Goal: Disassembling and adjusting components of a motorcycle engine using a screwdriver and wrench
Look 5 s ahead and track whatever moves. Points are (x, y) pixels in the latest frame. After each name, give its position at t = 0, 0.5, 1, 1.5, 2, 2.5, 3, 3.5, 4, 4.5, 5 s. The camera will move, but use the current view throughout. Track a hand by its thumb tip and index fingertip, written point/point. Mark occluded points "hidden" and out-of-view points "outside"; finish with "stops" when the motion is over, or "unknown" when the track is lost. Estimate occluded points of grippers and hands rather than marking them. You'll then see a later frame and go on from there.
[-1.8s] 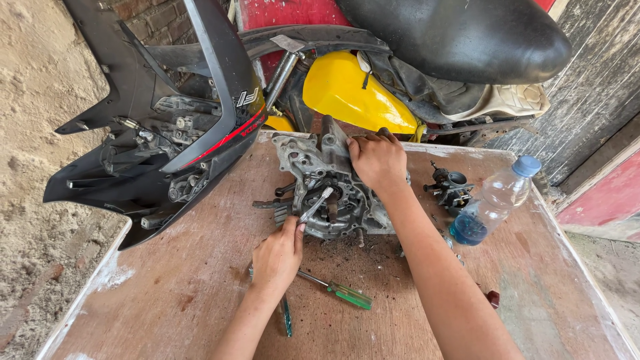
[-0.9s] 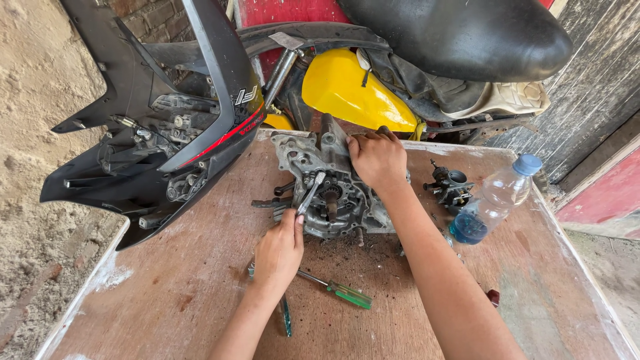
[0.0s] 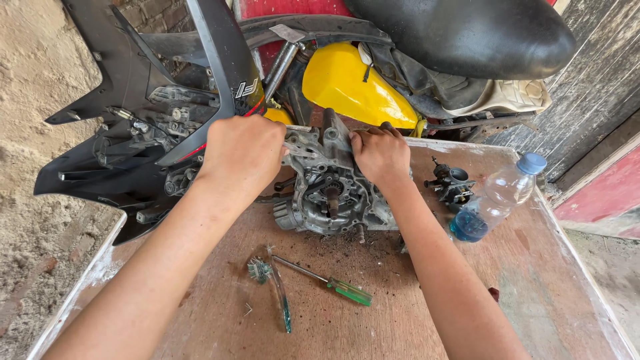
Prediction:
clear-handled toothbrush with white bristles: (288, 128) (314, 176) (292, 177) (281, 168) (294, 179) (309, 192) (305, 192) (306, 196) (314, 202) (307, 223) (311, 242)
left hand: (274, 140)/(266, 146) (301, 180)/(290, 188) (277, 191)/(267, 204) (262, 176)/(249, 178) (278, 192)/(266, 198) (298, 205)/(293, 215) (298, 209)/(296, 219) (300, 215)/(297, 222) (306, 218)/(303, 222) (297, 237)/(295, 245) (296, 255)/(289, 261)

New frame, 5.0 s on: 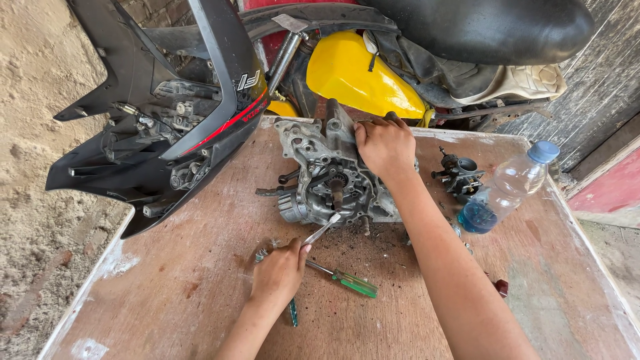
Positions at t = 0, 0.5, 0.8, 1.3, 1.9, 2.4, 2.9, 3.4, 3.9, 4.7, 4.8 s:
clear-handled toothbrush with white bristles: (317, 234) (302, 220) (305, 204) (299, 206) (303, 200) (307, 195) (310, 206) (313, 219) (316, 226) (339, 232) (339, 232)
left hand: (303, 246)/(295, 253) (291, 228)/(279, 234) (293, 225)/(287, 222) (292, 228)/(284, 229) (293, 218)/(293, 220) (303, 214)/(299, 216) (304, 229)/(302, 229) (302, 243)/(296, 239) (301, 244)/(298, 238) (318, 252)/(320, 241) (319, 251)/(320, 241)

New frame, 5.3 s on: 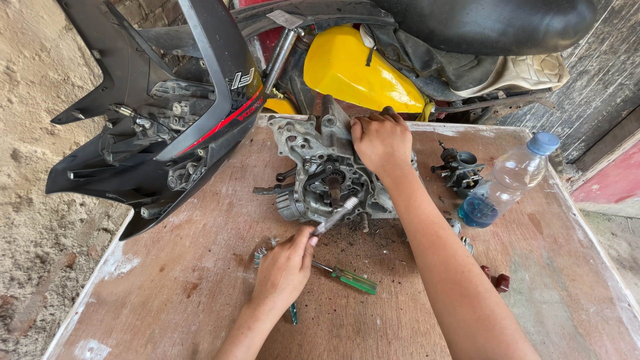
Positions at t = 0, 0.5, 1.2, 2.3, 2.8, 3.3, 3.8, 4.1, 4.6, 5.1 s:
clear-handled toothbrush with white bristles: (329, 222) (306, 217) (313, 233) (340, 236) (332, 225) (333, 224) (335, 222) (338, 224) (343, 231) (341, 225)
left hand: (310, 242)/(312, 234) (290, 238)/(289, 230) (302, 248)/(296, 249) (311, 234)/(305, 217) (304, 213)/(282, 189) (302, 212)/(282, 190) (302, 211)/(282, 189) (303, 210)/(283, 188) (304, 211)/(283, 189) (236, 157)/(286, 140)
right hand: (357, 117)/(364, 127) (359, 118)/(365, 126) (358, 124)/(362, 123) (357, 267)/(351, 248) (343, 248)/(336, 238) (347, 257)/(343, 230) (351, 254)/(345, 224) (355, 253)/(351, 224) (363, 265)/(357, 237) (351, 252)/(351, 220)

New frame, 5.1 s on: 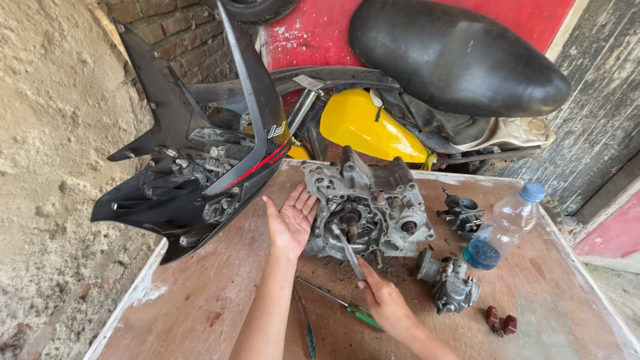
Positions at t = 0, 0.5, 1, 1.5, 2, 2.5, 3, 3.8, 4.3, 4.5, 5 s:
clear-handled toothbrush with white bristles: (353, 260) (352, 261) (341, 256) (360, 240) (375, 231) (366, 214) (362, 214) (372, 220) (374, 227) (378, 238) (375, 225)
left hand: (262, 196)/(306, 183) (309, 196)/(312, 193) (311, 197)/(315, 196) (312, 197)/(316, 196) (312, 197)/(315, 196) (314, 196)/(315, 199) (313, 197)/(320, 204) (311, 197)/(315, 196) stops
right hand: (362, 285)/(362, 255) (368, 295)/(361, 262) (352, 292)/(347, 257) (384, 268)/(371, 241) (397, 260)/(387, 231) (392, 238)/(371, 216) (389, 239)/(371, 222) (400, 257)/(385, 220) (400, 262)/(387, 228) (407, 272)/(393, 238) (395, 271)/(383, 231)

